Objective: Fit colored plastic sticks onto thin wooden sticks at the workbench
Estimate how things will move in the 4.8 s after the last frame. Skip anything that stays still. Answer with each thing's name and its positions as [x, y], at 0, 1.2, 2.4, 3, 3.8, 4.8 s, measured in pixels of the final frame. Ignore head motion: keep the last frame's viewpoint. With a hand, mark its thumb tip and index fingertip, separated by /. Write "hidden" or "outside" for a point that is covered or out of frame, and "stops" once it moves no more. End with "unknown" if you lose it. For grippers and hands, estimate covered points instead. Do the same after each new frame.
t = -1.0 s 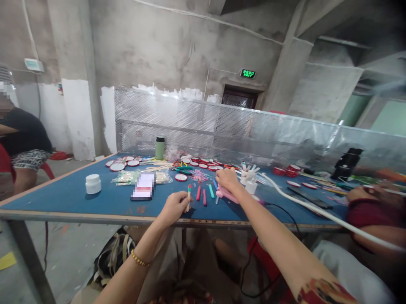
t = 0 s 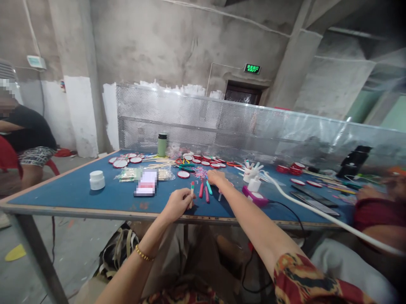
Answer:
blue marker: hidden [216, 179] [212, 195] [209, 196] [205, 196] [205, 196]
right hand: [205, 178]/[207, 174] [207, 176]/[209, 176] [204, 188]/[202, 188] [203, 191]/[201, 193] [200, 193]/[198, 194] [200, 193]/[198, 194]

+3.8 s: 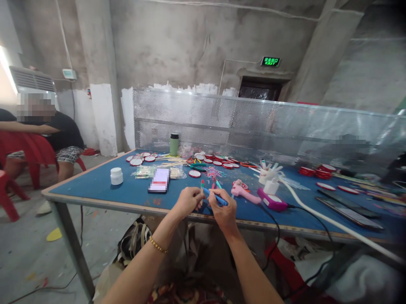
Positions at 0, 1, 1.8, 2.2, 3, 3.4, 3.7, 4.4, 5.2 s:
pink marker: [218, 194] [218, 194] [218, 194] [218, 194] [214, 199] [249, 178] [220, 191] [218, 195] [217, 196]
right hand: [211, 193]/[209, 194] [211, 193]/[208, 194] [218, 190]/[213, 187] [228, 191]/[224, 189] [215, 194]/[215, 197] [239, 176]/[237, 177] [214, 187]/[212, 190] [212, 191]/[209, 193] [211, 191]/[208, 192]

